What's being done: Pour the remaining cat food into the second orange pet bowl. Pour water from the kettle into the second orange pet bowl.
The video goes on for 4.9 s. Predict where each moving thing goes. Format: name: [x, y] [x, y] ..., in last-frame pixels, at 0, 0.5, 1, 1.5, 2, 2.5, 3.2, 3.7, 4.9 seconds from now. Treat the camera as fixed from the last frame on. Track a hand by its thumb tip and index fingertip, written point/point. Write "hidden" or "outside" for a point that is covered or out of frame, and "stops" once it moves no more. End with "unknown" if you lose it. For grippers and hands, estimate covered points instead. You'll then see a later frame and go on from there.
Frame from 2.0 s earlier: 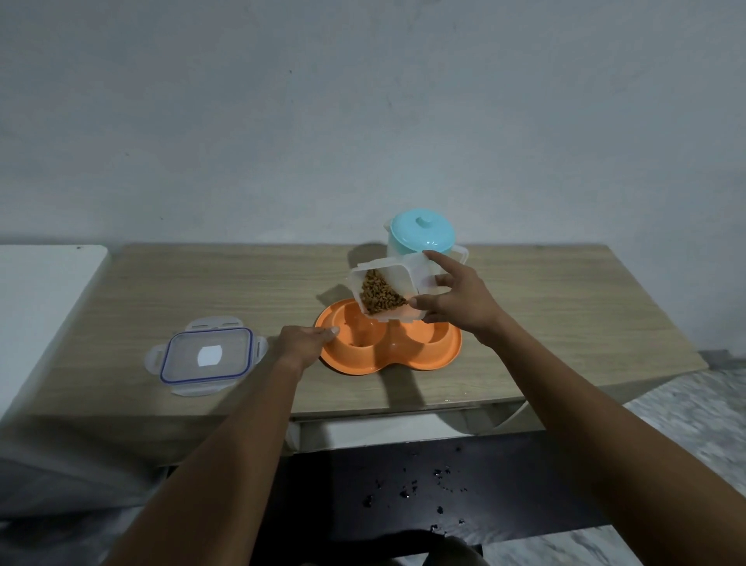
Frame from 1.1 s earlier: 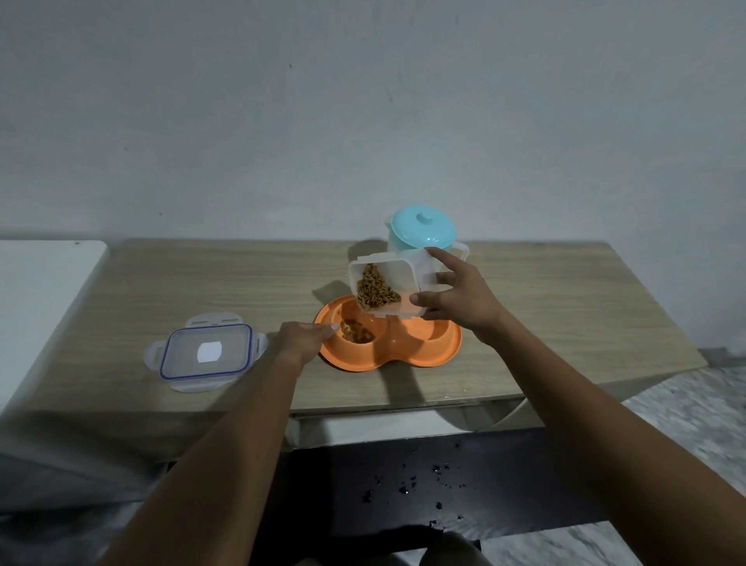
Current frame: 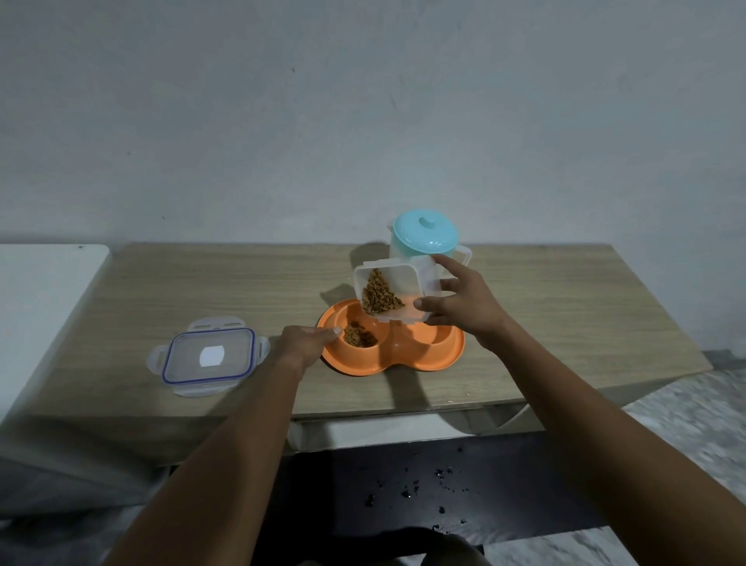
clear plastic food container: [396, 289] [398, 289] [389, 285] [329, 266] stops
plastic pitcher with turquoise lid: [423, 244] [423, 244] [423, 244] [423, 244] [423, 244] [423, 244] [439, 250] [486, 283] [493, 282]
left hand: [343, 329]/[330, 333] [342, 329]/[330, 334] [344, 329]/[330, 335] [342, 327]/[328, 331] [341, 328]/[326, 330] [340, 322]/[331, 327] [392, 342]/[346, 299] stops
right hand: [415, 309]/[431, 256] [415, 308]/[430, 253] [414, 304]/[416, 282] [353, 266]/[352, 264] [360, 273]/[353, 278] [455, 245]/[456, 235] [459, 228]/[463, 253] [474, 255]/[522, 263] [471, 259]/[515, 263]

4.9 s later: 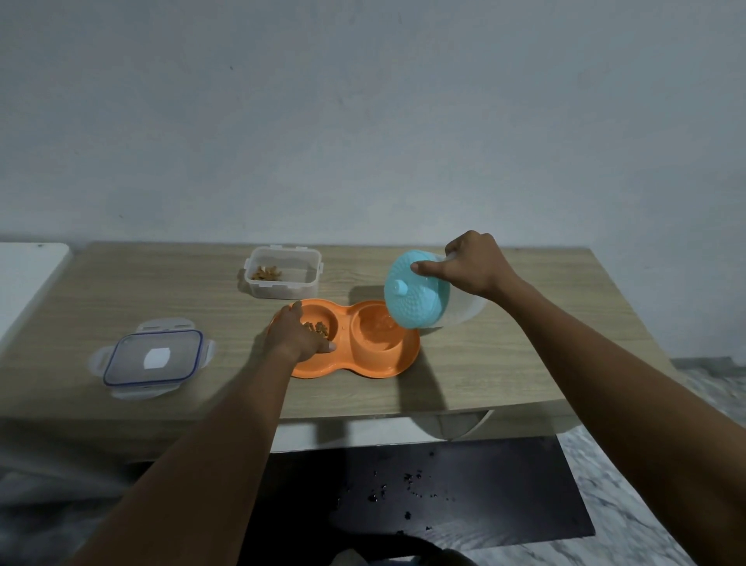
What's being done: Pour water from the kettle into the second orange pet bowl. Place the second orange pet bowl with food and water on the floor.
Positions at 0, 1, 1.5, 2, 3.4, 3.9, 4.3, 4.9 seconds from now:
plastic pitcher with turquoise lid: [431, 289] [436, 287] [436, 289] [428, 286] [397, 256] [397, 256] [397, 256] hidden
orange double pet bowl: [346, 338] [346, 338] [346, 338] [346, 338] [357, 340] [535, 335] outside outside
left hand: [336, 347]/[296, 302] [336, 347]/[296, 302] [336, 346]/[296, 303] [339, 350]/[297, 306] [297, 324]/[288, 316] [489, 312]/[474, 308] outside outside
right hand: [412, 264]/[456, 270] [416, 263]/[468, 265] [423, 264]/[473, 267] [440, 253]/[479, 271] [418, 336]/[419, 339] [615, 336]/[607, 336] outside outside

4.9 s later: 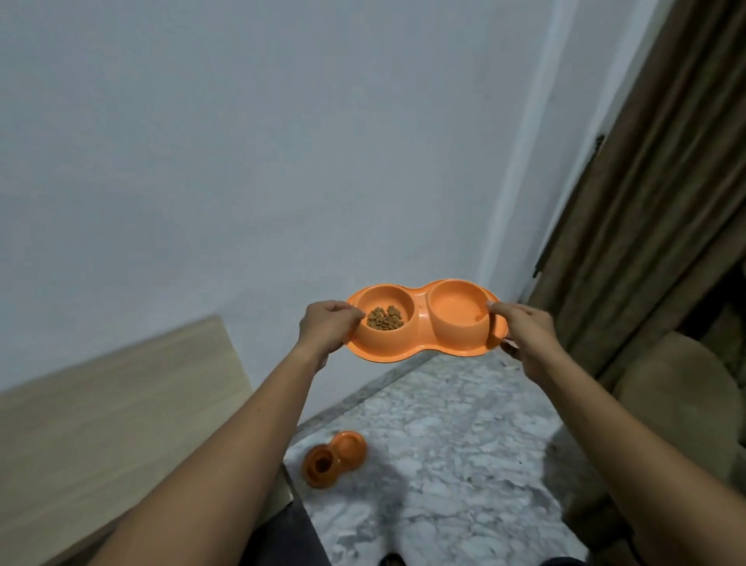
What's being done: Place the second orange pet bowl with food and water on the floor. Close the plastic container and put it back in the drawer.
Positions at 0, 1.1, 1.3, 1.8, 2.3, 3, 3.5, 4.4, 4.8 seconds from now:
orange double pet bowl: [424, 320] [417, 381] [407, 403] [394, 417] [393, 416] [399, 410] [399, 410] hidden hidden
left hand: [361, 311]/[359, 310] [396, 387]/[389, 385] [391, 412]/[382, 412] [381, 428]/[375, 426] [380, 422]/[371, 420] [380, 313]/[379, 307] [347, 255]/[340, 241] outside outside
right hand: [485, 304]/[489, 311] [441, 372]/[439, 365] [428, 392]/[426, 386] [413, 405]/[411, 403] [408, 404]/[414, 397] [416, 309]/[415, 306] [385, 243]/[381, 237] outside outside

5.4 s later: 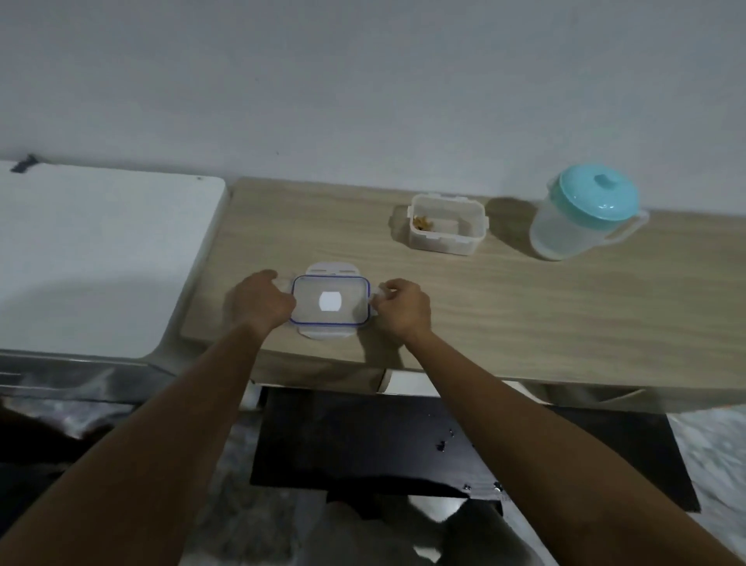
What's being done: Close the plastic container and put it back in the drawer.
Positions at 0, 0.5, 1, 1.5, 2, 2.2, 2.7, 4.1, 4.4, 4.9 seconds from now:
clear lid with blue seal: [331, 300] [376, 266] [474, 216] [471, 224] [448, 219] stops
left hand: [292, 298]/[276, 274] [327, 270]/[331, 262] [408, 213]/[421, 205] [436, 220]/[424, 199] [417, 215]/[410, 200] [417, 212]/[409, 200] [418, 223]/[400, 212] [441, 256]/[421, 189] [437, 250]/[427, 195] [443, 250]/[412, 193]
right hand: [374, 295]/[383, 288] [428, 277]/[424, 278] [533, 227]/[524, 215] [508, 240]/[516, 224] [484, 229]/[492, 215] [480, 224]/[489, 212] [477, 226]/[488, 215] [467, 264]/[464, 192] [459, 258]/[456, 199] [446, 250]/[477, 191]

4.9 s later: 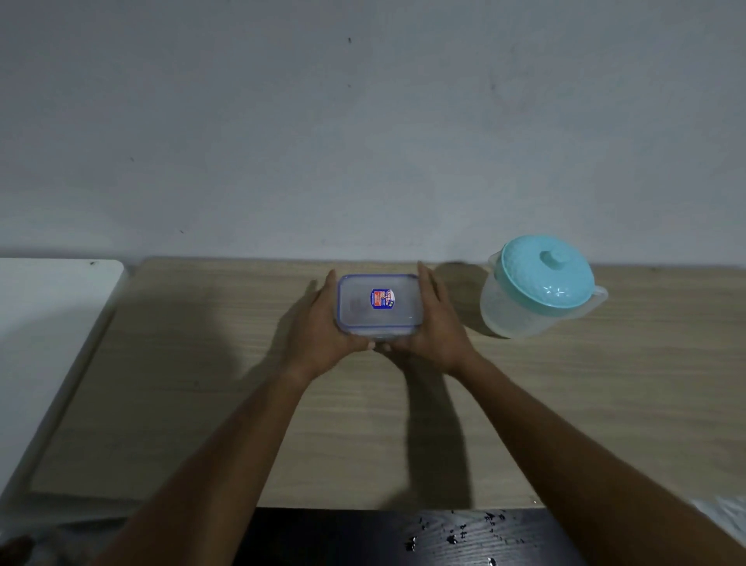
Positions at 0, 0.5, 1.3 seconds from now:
clear plastic food container: [380, 312] [389, 330] [397, 529]
clear lid with blue seal: [380, 301] [390, 320] [397, 533]
left hand: [375, 346]/[336, 276] [381, 368]/[363, 334] outside/[346, 534]
right hand: [377, 346]/[414, 267] [399, 361]/[415, 319] outside/[444, 520]

